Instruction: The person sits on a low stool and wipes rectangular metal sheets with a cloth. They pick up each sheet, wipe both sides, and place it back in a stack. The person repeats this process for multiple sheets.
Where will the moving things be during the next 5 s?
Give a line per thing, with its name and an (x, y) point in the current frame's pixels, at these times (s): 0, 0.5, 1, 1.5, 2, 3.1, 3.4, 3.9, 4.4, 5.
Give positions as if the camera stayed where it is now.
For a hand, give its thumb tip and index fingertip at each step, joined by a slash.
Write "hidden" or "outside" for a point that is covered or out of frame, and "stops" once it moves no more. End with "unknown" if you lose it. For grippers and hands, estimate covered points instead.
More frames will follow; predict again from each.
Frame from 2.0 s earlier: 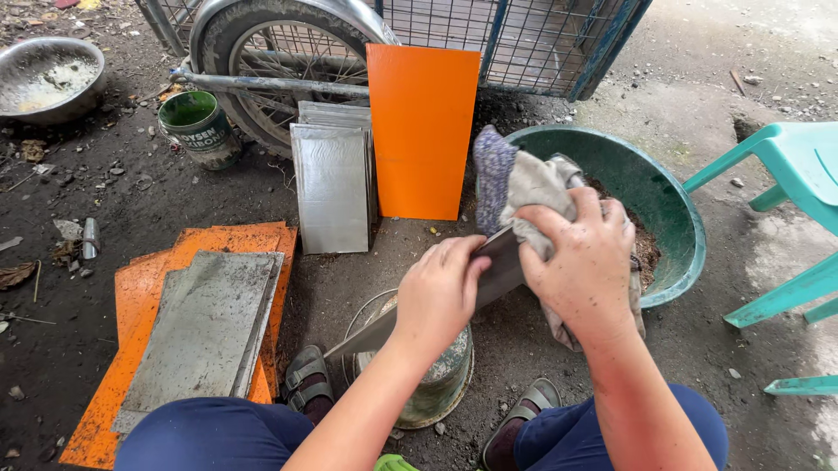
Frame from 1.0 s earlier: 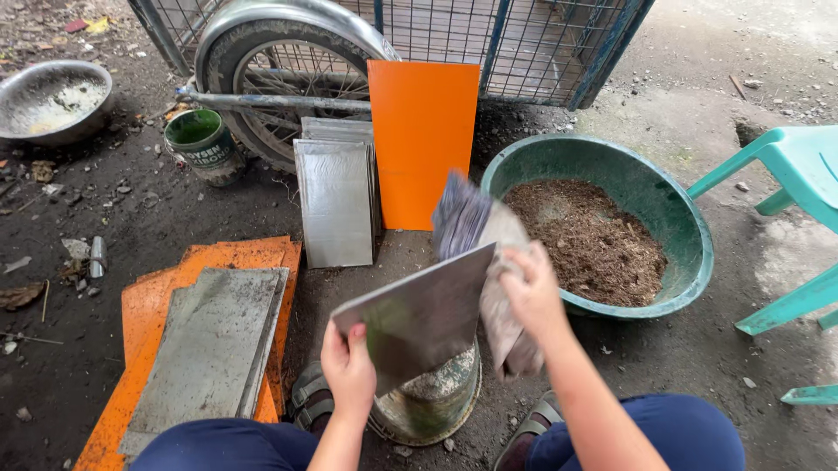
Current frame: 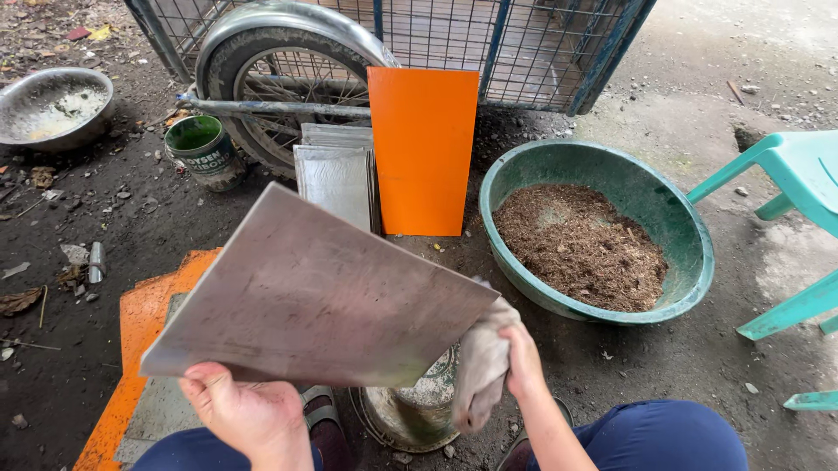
grey and purple cloth rag: (482, 360) (451, 390) (519, 294) (425, 348) stops
smooth silver metal sheet: (321, 298) (357, 241) (397, 360) (410, 383) stops
left hand: (193, 367)/(207, 355) (248, 313)/(257, 308) (316, 385)/(318, 378) (357, 365)/(363, 365) (394, 375)/(398, 385) (392, 373)/(391, 383) (393, 374)/(379, 367) (416, 384)/(402, 362) stops
right hand: (496, 332)/(487, 323) (455, 360)/(445, 345) (520, 318)/(517, 294) (426, 388)/(408, 362) stops

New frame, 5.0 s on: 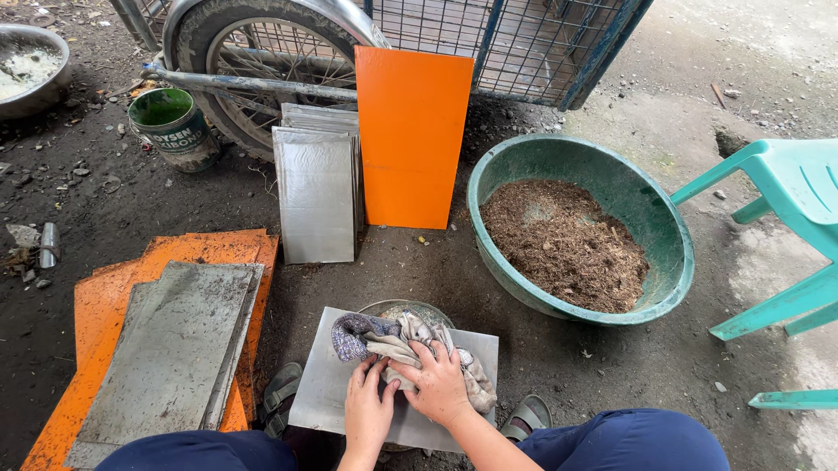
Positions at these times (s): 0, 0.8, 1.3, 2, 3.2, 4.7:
grey and purple cloth rag: (403, 344) (406, 344) (405, 343) (406, 345) (406, 345) (497, 299)
smooth silver metal sheet: (394, 379) (394, 380) (395, 380) (395, 380) (395, 380) (396, 359)
left hand: (397, 381)/(384, 359) (376, 372)/(372, 377) (371, 371)/(368, 374) (382, 391)/(363, 356) (384, 391)/(363, 355) (314, 365)/(295, 370)
right hand: (402, 388)/(386, 359) (403, 389)/(383, 359) (402, 389)/(384, 359) (402, 389)/(383, 358) (406, 389)/(388, 360) (499, 314)/(496, 284)

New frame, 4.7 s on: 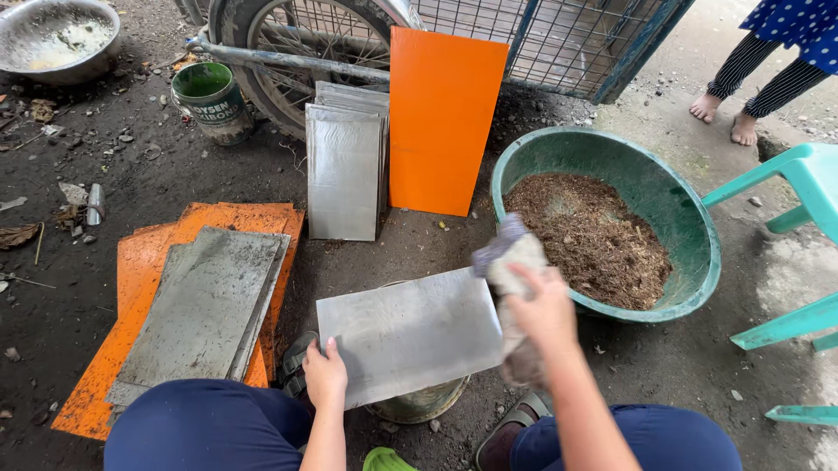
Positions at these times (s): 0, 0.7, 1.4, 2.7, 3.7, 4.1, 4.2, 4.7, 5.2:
grey and purple cloth rag: (513, 285) (472, 281) (529, 250) (552, 311) (457, 317) (486, 307) (484, 307) (535, 277) (405, 314)
smooth silver metal sheet: (410, 336) (402, 342) (410, 323) (412, 321) (415, 328) (419, 323) (417, 323) (415, 303) (451, 312)
left hand: (331, 334)/(313, 338) (333, 339)/(321, 345) (318, 332)/(328, 338) (331, 331)/(335, 340) (347, 327)/(326, 320) (386, 398)/(388, 343) (381, 379)/(389, 335) (372, 356)/(384, 321) (369, 370)/(380, 341)
right hand: (514, 300)/(513, 270) (462, 307)/(470, 294) (525, 272)/(531, 242) (558, 291)/(578, 278) (459, 351)/(471, 335) (478, 339)/(492, 317) (475, 338)/(488, 317) (532, 301)/(550, 281) (418, 343)/(422, 323)

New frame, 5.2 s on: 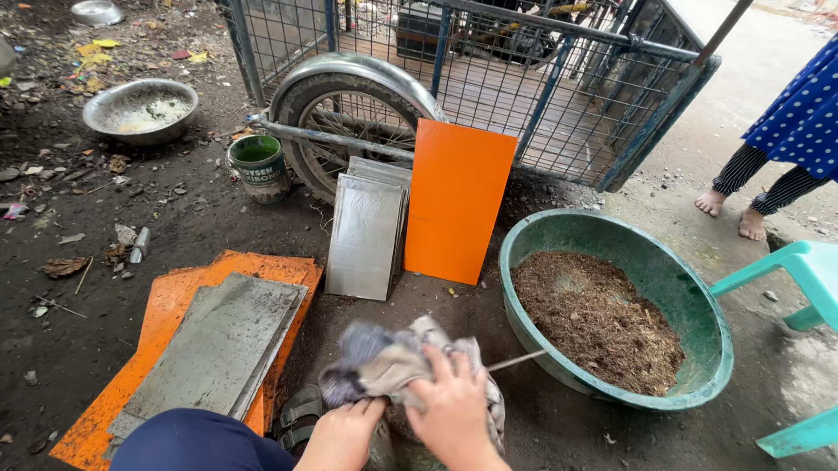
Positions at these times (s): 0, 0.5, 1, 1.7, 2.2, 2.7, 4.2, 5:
grey and purple cloth rag: (406, 369) (529, 310) (515, 351) (563, 273) (531, 270) (527, 270) (479, 395) (475, 390)
smooth silver metal sheet: (452, 375) (447, 370) (447, 367) (445, 362) (433, 356) (471, 343) (488, 325) (355, 347)
left hand: (364, 428)/(379, 399) (357, 403)/(376, 379) (352, 403)/(370, 380) (357, 409)/(366, 394) (391, 392)/(369, 361) (476, 332)/(461, 276) (455, 341)/(460, 317) (314, 326)/(308, 312)
right hand: (415, 400)/(421, 380) (537, 327)/(551, 315) (520, 350)/(515, 329) (561, 305)/(551, 307) (499, 298)/(495, 295) (500, 296)/(496, 290) (478, 352)/(472, 349) (472, 402)/(465, 389)

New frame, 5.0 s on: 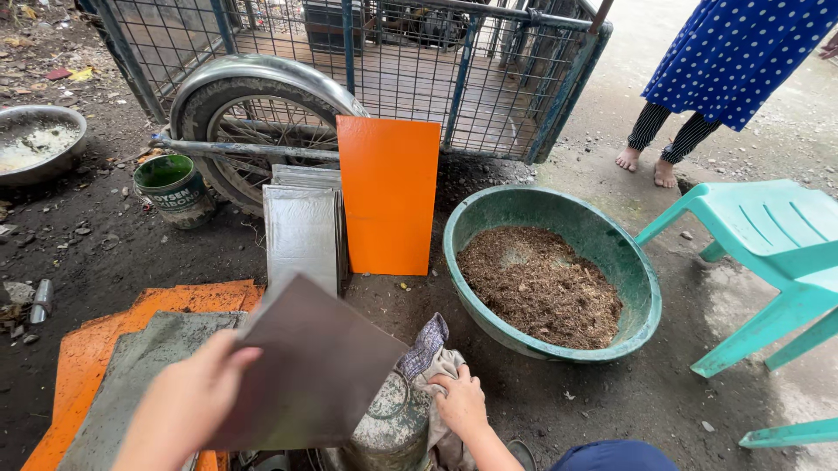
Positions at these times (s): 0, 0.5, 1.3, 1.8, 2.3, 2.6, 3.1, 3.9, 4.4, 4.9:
grey and purple cloth rag: (439, 379) (380, 393) (374, 409) (381, 403) (370, 410) hidden hidden hidden (377, 394) (381, 389)
smooth silver metal sheet: (304, 366) (185, 276) (313, 261) (303, 280) (308, 281) (318, 286) (311, 252) (300, 260) stops
left hand: (250, 357)/(242, 343) (113, 304)/(102, 301) (292, 207)/(305, 187) (190, 282)/(195, 276) (289, 285)/(275, 265) (294, 269)/(265, 265) (269, 232)/(272, 234) (261, 311)/(246, 289) (170, 470)/outside (193, 456)/(149, 466)
right hand: (437, 393)/(429, 381) (383, 424)/(372, 409) (381, 443)/(380, 424) (392, 437)/(389, 423) (411, 411)/(399, 395) (437, 335)/(426, 323) (483, 225)/(481, 211) (429, 323)/(421, 309) (383, 423)/(374, 402) (382, 419)/(375, 396)

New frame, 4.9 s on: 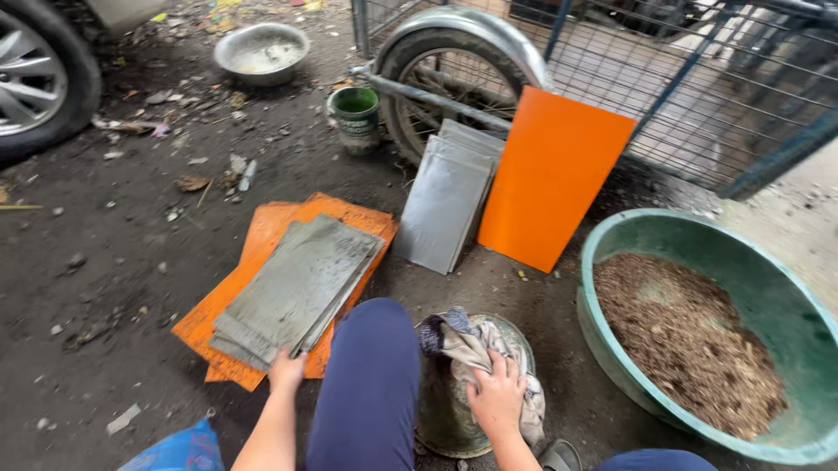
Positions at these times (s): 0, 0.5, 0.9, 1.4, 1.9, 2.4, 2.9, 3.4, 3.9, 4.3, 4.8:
grey and purple cloth rag: (474, 356) (475, 355) (475, 358) (474, 357) (477, 355) (475, 357) (472, 355) (539, 358) (607, 401) (589, 368) (414, 363)
dirt-speckled metal sheet: (301, 285) (297, 287) (298, 281) (301, 282) (300, 281) (298, 303) (286, 292) (241, 203) (449, 313) (464, 351) (480, 345)
left hand: (315, 334)/(284, 326) (313, 338)/(269, 325) (304, 323)/(270, 329) (298, 330)/(293, 339) (300, 321)/(304, 327) (287, 363)/(297, 360) (269, 323)/(273, 320) (202, 269)/(203, 260) (381, 338)/(387, 336) (395, 358)/(385, 356) (403, 364)/(392, 370)
right hand: (466, 382)/(467, 360) (461, 380)/(463, 356) (459, 378)/(459, 351) (459, 379)/(460, 354) (460, 380)/(460, 355) (460, 384)/(460, 359) (458, 382)/(459, 363) (538, 356)/(553, 342) (623, 391)/(642, 375) (583, 375)/(596, 354) (410, 387)/(413, 383)

